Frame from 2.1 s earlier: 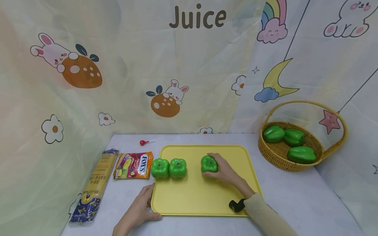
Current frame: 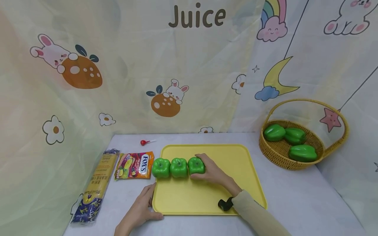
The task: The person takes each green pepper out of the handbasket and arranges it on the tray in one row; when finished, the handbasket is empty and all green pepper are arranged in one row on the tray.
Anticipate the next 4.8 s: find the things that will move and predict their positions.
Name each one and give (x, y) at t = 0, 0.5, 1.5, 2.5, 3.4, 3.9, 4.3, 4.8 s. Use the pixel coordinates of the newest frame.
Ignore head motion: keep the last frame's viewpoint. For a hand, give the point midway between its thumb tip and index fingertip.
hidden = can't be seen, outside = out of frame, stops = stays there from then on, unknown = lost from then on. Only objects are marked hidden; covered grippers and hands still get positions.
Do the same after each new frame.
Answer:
right hand: (194, 167) (193, 168) (198, 164) (248, 142) (285, 129) (283, 130) (282, 132) (279, 131)

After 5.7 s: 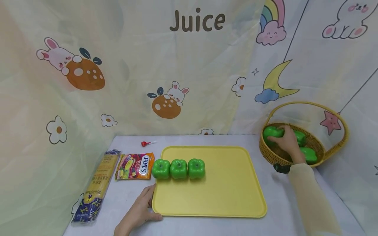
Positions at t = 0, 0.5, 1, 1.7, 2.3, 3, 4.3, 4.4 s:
green bell pepper: (273, 135) (271, 131) (258, 131) (238, 140) (226, 152) (220, 163) (215, 168) (215, 168)
right hand: (276, 132) (274, 129) (262, 131) (241, 141) (228, 153) (221, 164) (217, 169) (216, 169)

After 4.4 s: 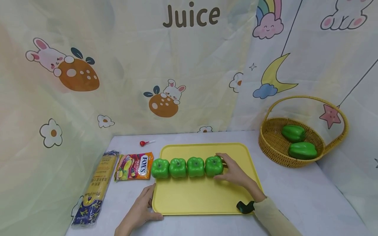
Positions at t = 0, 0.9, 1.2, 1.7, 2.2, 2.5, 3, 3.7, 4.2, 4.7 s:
right hand: (215, 167) (217, 165) (222, 164) (240, 156) (260, 147) (272, 140) (287, 137) (298, 140) (297, 146) (298, 147)

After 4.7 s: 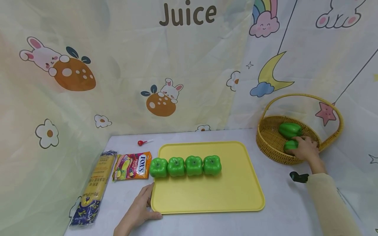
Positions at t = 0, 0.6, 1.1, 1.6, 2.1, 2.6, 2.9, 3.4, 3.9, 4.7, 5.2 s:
green bell pepper: (295, 147) (294, 141) (283, 134) (266, 139) (253, 146) (241, 154) (237, 160) (236, 164) stops
right hand: (294, 145) (291, 138) (281, 133) (263, 139) (249, 146) (237, 156) (232, 163) (230, 167) (229, 166) (227, 166) (230, 166)

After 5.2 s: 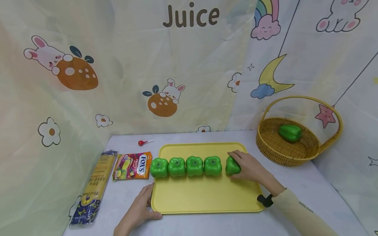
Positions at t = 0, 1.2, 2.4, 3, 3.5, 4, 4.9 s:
right hand: (231, 166) (228, 167) (237, 152) (260, 133) (278, 125) (292, 121) unknown

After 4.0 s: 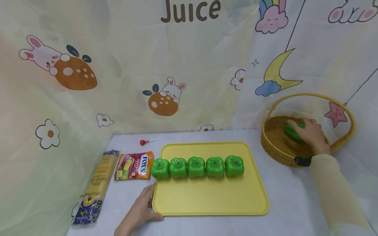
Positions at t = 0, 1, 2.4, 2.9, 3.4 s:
green bell pepper: (296, 130) hidden (296, 129) (295, 128) (284, 135)

